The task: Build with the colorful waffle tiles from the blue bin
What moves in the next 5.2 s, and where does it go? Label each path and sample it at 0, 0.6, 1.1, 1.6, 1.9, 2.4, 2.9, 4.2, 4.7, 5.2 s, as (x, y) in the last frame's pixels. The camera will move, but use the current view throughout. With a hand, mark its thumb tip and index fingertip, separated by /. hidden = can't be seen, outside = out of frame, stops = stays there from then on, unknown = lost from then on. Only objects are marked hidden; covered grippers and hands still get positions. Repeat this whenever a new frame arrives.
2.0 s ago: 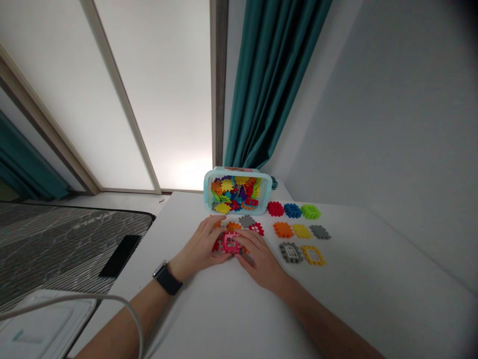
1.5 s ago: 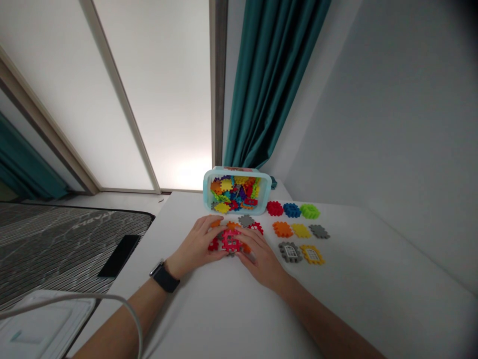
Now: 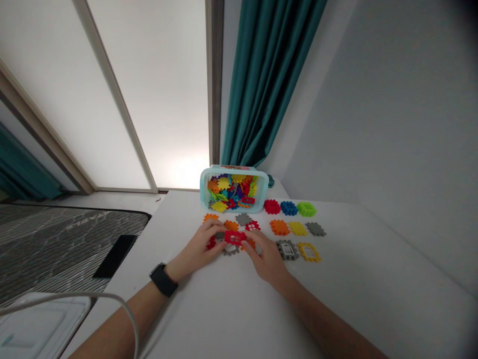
left hand: (225, 243)/(231, 234) (228, 250)/(228, 229) (227, 252)/(229, 231) (225, 244)/(225, 237) (221, 239)/(224, 234) (219, 238)/(223, 239) (226, 253)/(226, 232) (230, 251)/(229, 232) (231, 251)/(229, 232) (240, 252)/(235, 233)
right hand: (244, 242)/(237, 236) (242, 246)/(237, 228) (243, 249)/(234, 237) (241, 249)/(238, 243) (241, 249)/(236, 245) (242, 249)/(234, 245) (243, 247)/(237, 245) (239, 251)/(233, 244) (241, 250)/(233, 243) (246, 248)/(239, 241)

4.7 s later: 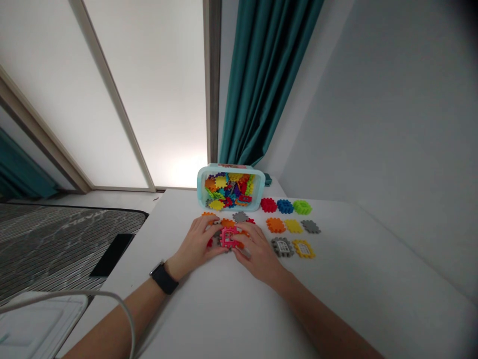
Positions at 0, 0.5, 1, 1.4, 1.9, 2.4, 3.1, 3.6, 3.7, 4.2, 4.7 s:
red window waffle tile: (229, 237) (234, 236) (263, 223) (285, 212) (272, 201) (269, 202) stops
left hand: (227, 248)/(225, 229) (236, 249)/(231, 231) (264, 234)/(259, 218) (265, 230)/(266, 220) (263, 232)/(266, 224) stops
right hand: (237, 247)/(230, 240) (242, 246)/(235, 239) (271, 232)/(265, 225) (290, 220)/(285, 213) (279, 208)/(275, 202) (276, 208)/(272, 202) stops

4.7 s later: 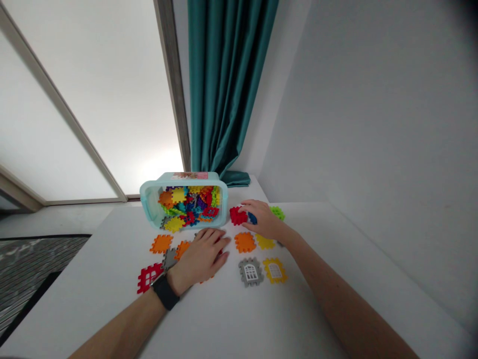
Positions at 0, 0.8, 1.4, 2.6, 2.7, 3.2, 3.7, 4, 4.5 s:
solid orange waffle tile: (182, 249) (182, 249) (182, 249) (182, 261) (181, 262) (180, 265) (185, 268) (189, 275) (189, 285)
left hand: (227, 254)/(232, 245) (186, 253)/(190, 248) (170, 268)/(179, 261) (177, 274)/(174, 263) (176, 274)/(173, 263) (176, 278)/(175, 262) (172, 283)/(172, 282) (176, 291)/(178, 287) (180, 301)/(183, 288)
right hand: (243, 224)/(238, 213) (220, 239)/(216, 237) (198, 266)/(189, 261) (194, 273)/(181, 263) (195, 276)/(182, 265) (204, 281)/(192, 272) (203, 280)/(192, 269) (204, 282)/(190, 278) (202, 288)/(189, 289)

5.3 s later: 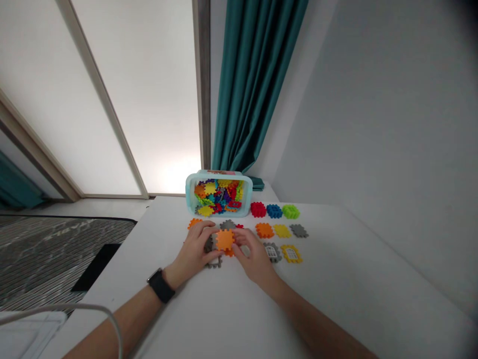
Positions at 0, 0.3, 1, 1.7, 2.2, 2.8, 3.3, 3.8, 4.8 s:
left hand: (223, 252)/(220, 232) (220, 249)/(218, 231) (221, 252)/(220, 232) (215, 244)/(219, 233) (213, 247)/(222, 237) (220, 252)/(220, 233) (217, 254)/(223, 237) (224, 252)/(220, 231) (222, 252)/(222, 231)
right hand: (233, 245)/(230, 234) (234, 248)/(227, 240) (235, 251)/(226, 244) (235, 248)/(227, 243) (236, 251)/(226, 247) (235, 251)/(228, 245) (235, 251)/(229, 251) (234, 249)/(229, 247) (237, 249)/(231, 245)

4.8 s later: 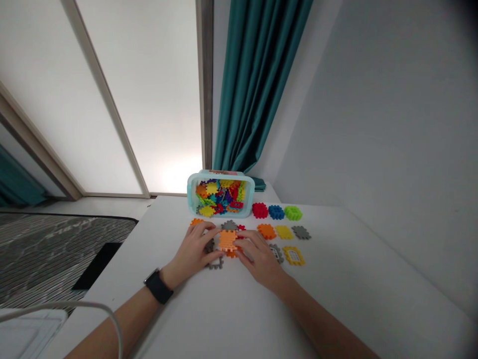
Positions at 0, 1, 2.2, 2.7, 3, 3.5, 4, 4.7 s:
solid orange waffle tile: (228, 240) (228, 241) (248, 231) (270, 225) (272, 228) (269, 229) stops
left hand: (223, 253)/(223, 231) (224, 254)/(222, 232) (244, 243)/(239, 228) (265, 235)/(263, 218) (266, 237)/(267, 225) (264, 240)/(266, 221) stops
right hand: (239, 250)/(232, 246) (239, 249)/(233, 246) (255, 242)/(247, 234) (277, 234)/(269, 225) (277, 235)/(270, 228) (275, 237)/(269, 231) stops

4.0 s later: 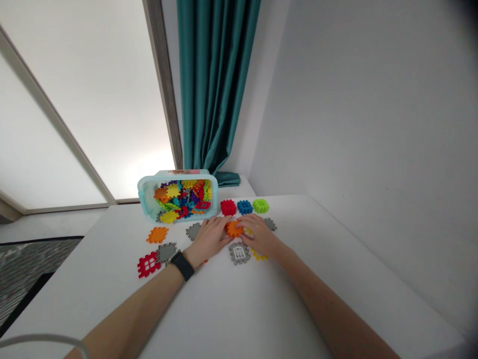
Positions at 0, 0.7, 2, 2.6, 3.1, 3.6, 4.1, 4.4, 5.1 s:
left hand: (231, 238)/(233, 220) (228, 239)/(232, 221) (229, 238)/(231, 225) (231, 238)/(231, 226) (231, 237)/(232, 227) (229, 234)/(230, 225) (203, 240)/(205, 234) (173, 246)/(176, 239) (160, 261)/(161, 248)
right hand: (241, 235)/(235, 230) (243, 235)/(235, 230) (240, 233)/(234, 231) (244, 233)/(235, 231) (245, 236)/(233, 235) (246, 234)/(234, 233) (227, 239)/(219, 240) (206, 242)/(199, 243) (193, 251)/(185, 251)

